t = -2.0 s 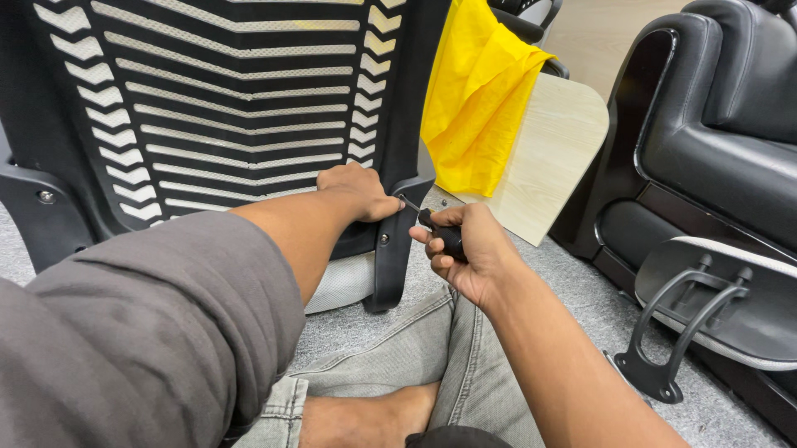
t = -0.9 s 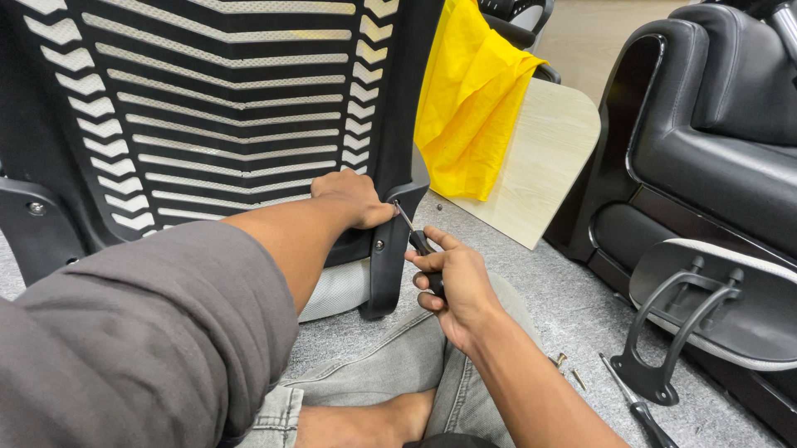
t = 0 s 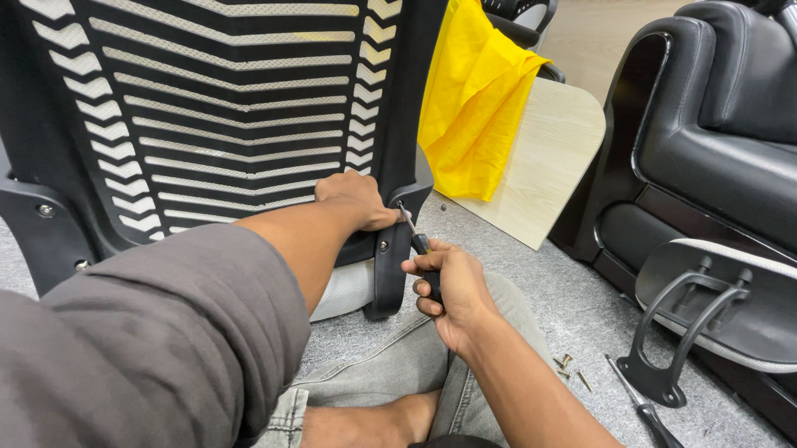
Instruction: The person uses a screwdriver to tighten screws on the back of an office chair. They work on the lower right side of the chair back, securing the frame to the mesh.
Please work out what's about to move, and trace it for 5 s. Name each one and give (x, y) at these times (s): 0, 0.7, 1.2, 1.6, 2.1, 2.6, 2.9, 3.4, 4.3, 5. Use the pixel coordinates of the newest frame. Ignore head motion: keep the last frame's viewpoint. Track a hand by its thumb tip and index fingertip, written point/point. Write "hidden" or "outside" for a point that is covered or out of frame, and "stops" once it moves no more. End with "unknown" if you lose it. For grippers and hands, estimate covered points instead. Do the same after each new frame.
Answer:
black-handled screwdriver with yellow marking: (420, 245) (416, 246) (418, 236) (415, 234) (413, 231) (416, 238) (410, 237) (409, 233) (416, 233) (423, 231)
right hand: (420, 258)/(417, 245) (413, 262)/(419, 240) (416, 262)/(426, 233) (415, 240)/(417, 228) (413, 250)/(409, 235) (418, 251)/(419, 230) (417, 240)/(411, 236) (407, 233)/(401, 242) (422, 244)/(414, 237) (429, 231)/(423, 234)

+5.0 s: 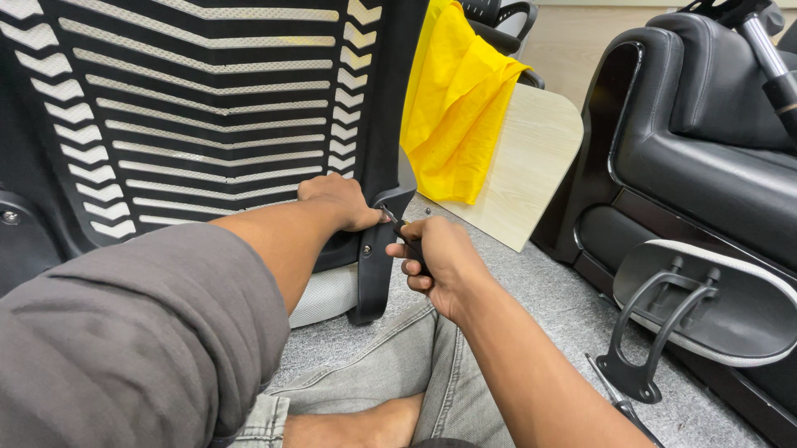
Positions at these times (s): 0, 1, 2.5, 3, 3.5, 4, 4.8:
right hand: (411, 233)/(405, 237) (405, 266)/(404, 247) (398, 248)/(394, 243) (409, 250)/(422, 247) (422, 249)/(419, 256) (407, 255)/(398, 260) (406, 261)/(402, 247)

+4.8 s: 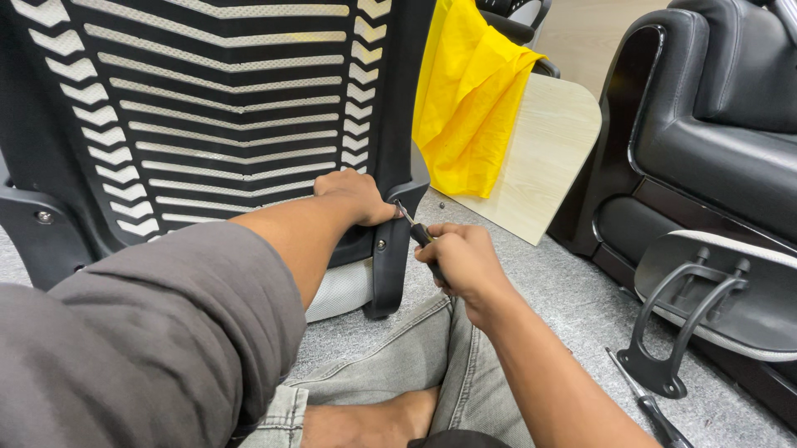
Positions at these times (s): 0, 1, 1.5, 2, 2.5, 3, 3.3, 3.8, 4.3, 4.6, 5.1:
right hand: (420, 253)/(416, 239) (424, 240)/(420, 215) (416, 246)/(411, 249) (418, 245)/(416, 250) (422, 235)/(420, 236) (421, 253)/(423, 216) (423, 233)/(422, 229) (425, 269)/(428, 244) (424, 228)/(422, 222) (409, 266)/(413, 229) (418, 243)/(416, 243)

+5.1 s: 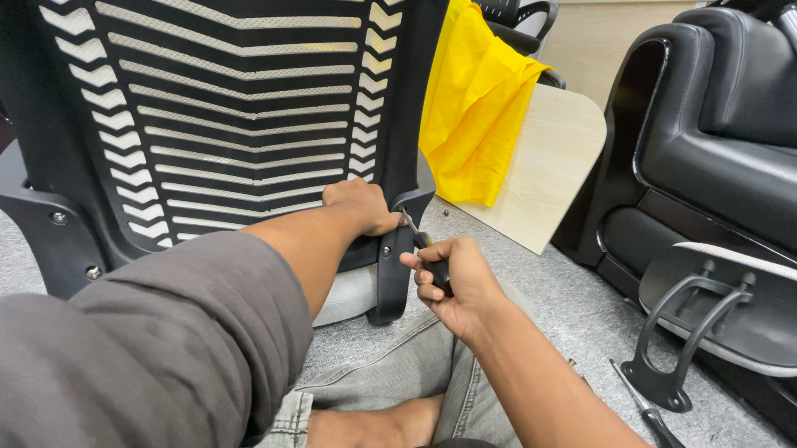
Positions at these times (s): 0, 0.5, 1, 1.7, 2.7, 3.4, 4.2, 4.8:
right hand: (426, 253)/(424, 253) (423, 267)/(429, 269) (442, 236)/(433, 236) (448, 244)/(440, 244) (431, 260)/(425, 245) (433, 251)/(429, 243) (426, 255)/(426, 238) (417, 278)/(420, 250)

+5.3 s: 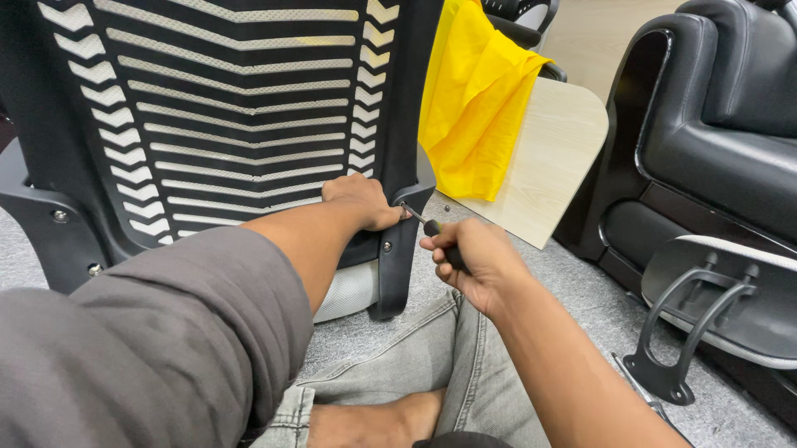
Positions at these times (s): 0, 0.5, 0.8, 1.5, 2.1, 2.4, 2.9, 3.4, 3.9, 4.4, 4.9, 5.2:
right hand: (438, 238)/(435, 231) (425, 237)/(429, 227) (446, 211)/(440, 215) (427, 233)/(435, 222) (448, 256)/(439, 223) (443, 233)/(449, 209) (434, 250)/(437, 224) (443, 248)/(430, 218) (449, 259)/(429, 228) (427, 254)/(440, 240) (428, 262)/(443, 238) (427, 258)/(436, 245)

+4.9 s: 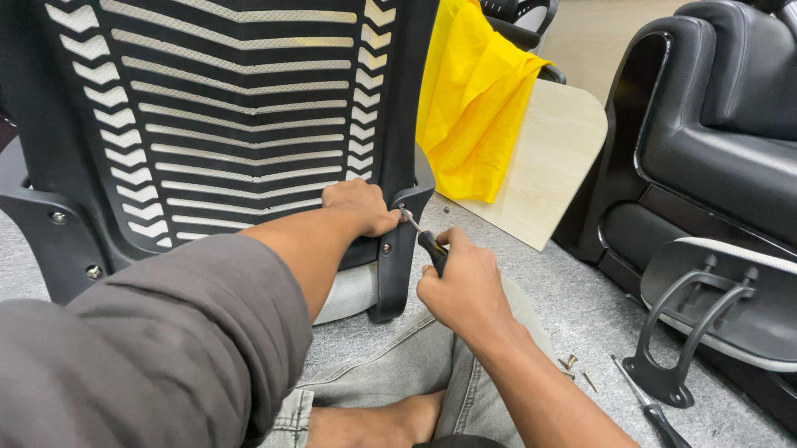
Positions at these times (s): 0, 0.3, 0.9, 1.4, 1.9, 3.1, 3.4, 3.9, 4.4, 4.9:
right hand: (429, 265)/(444, 241) (428, 261)/(436, 248) (432, 271)/(437, 233) (415, 244)/(423, 240) (412, 264)/(414, 228) (444, 255)/(447, 218) (413, 261)/(414, 232) (423, 248)/(416, 256) (411, 258)/(412, 256) (415, 240)/(418, 240)

